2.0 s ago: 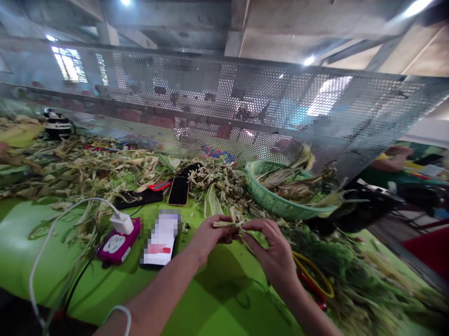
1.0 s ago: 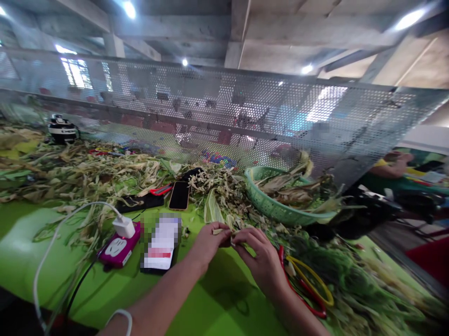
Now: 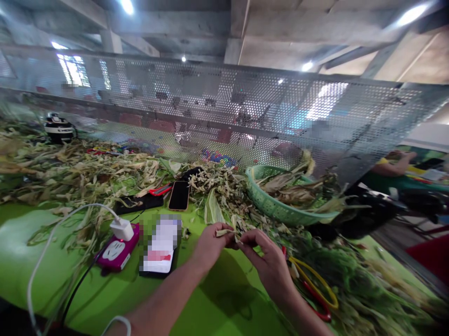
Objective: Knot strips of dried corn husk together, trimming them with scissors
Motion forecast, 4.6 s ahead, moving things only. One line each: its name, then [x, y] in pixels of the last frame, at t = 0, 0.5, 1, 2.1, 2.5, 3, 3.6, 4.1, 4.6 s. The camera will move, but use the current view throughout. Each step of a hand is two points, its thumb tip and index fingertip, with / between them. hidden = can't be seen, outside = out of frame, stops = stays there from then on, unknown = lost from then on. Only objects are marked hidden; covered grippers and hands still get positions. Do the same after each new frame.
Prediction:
knotted corn husk strip: [236, 234] [238, 234] [239, 235] [238, 237] [238, 237] [242, 239] [242, 240] [247, 244] [246, 240]
left hand: [239, 232]/[234, 231] [242, 233]/[236, 233] [243, 235]/[239, 235] [241, 240]/[237, 234] [243, 241]/[238, 234] [247, 246]/[244, 242] [246, 244]/[242, 245] [247, 253]/[241, 249] [248, 247]/[247, 243]
right hand: [242, 241]/[243, 246] [246, 237]/[246, 240] [247, 234]/[248, 236] [242, 240]/[244, 235] [243, 245]/[242, 241] [247, 237]/[247, 238] [246, 237]/[246, 240] [254, 231]/[255, 238] [247, 237]/[249, 240]

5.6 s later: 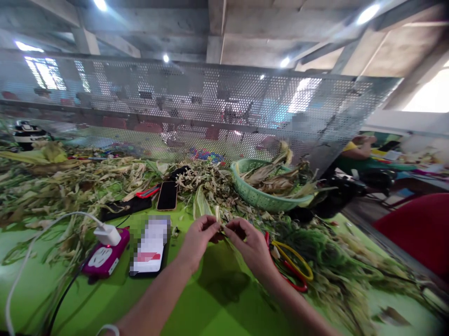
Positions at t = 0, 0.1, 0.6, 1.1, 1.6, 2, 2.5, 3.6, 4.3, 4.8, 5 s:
knotted corn husk strip: [222, 227] [224, 227] [221, 230] [222, 229] [223, 229] [223, 229] [228, 234] [220, 227] [223, 227] [216, 228] [219, 229]
left hand: [223, 223]/[219, 224] [227, 227]/[222, 225] [226, 229]/[222, 228] [222, 228]/[219, 225] [225, 228]/[221, 225] [225, 229]/[222, 228] [233, 238]/[229, 236] [224, 228]/[219, 225] [224, 227]/[220, 226] [219, 225]/[218, 229] [222, 230]/[221, 231]
right hand: [227, 230]/[228, 231] [230, 227]/[230, 229] [230, 234]/[223, 230] [226, 235]/[223, 235] [227, 229]/[227, 226] [228, 228]/[230, 232] [231, 224]/[234, 229] [224, 236]/[222, 239] [227, 229]/[229, 229] [225, 240]/[221, 235] [226, 235]/[223, 234]

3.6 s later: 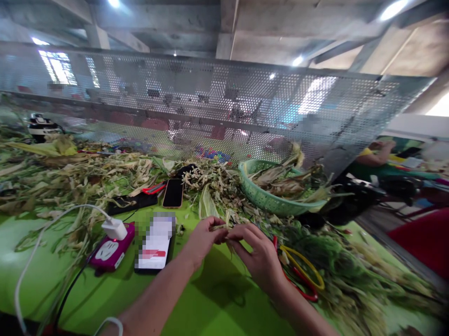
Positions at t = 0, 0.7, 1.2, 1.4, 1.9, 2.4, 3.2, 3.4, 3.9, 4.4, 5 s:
left hand: [232, 230]/[226, 226] [232, 228]/[227, 227] [226, 227]/[225, 230] [229, 232]/[228, 232] [236, 236]/[234, 233] [234, 230]/[230, 232] [233, 227]/[231, 231] [232, 229]/[232, 233] [237, 235]/[235, 235] [229, 226]/[227, 228] [228, 227]/[226, 229]
right hand: [232, 238]/[229, 241] [234, 231]/[236, 231] [231, 243]/[228, 236] [233, 237]/[230, 236] [237, 230]/[235, 227] [237, 232]/[235, 232] [234, 233]/[234, 239] [236, 232]/[236, 239] [237, 231]/[236, 232] [231, 233]/[231, 238] [228, 237]/[228, 242]

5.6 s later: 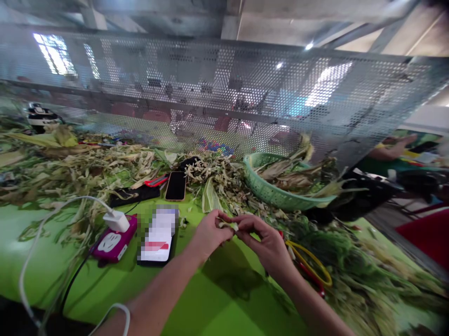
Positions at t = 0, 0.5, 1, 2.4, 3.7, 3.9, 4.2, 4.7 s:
knotted corn husk strip: [232, 226] [236, 228] [236, 226] [238, 224] stops
left hand: [235, 230]/[230, 222] [241, 229]/[232, 227] [239, 231]/[235, 229] [238, 223]/[235, 231] [241, 225]/[237, 223] [243, 230]/[238, 225] [246, 234]/[238, 228] [242, 227]/[237, 223]
right hand: [239, 229]/[239, 230] [241, 226]/[243, 227] [241, 228]/[242, 229] [239, 228]/[239, 227] [245, 224]/[244, 227] stops

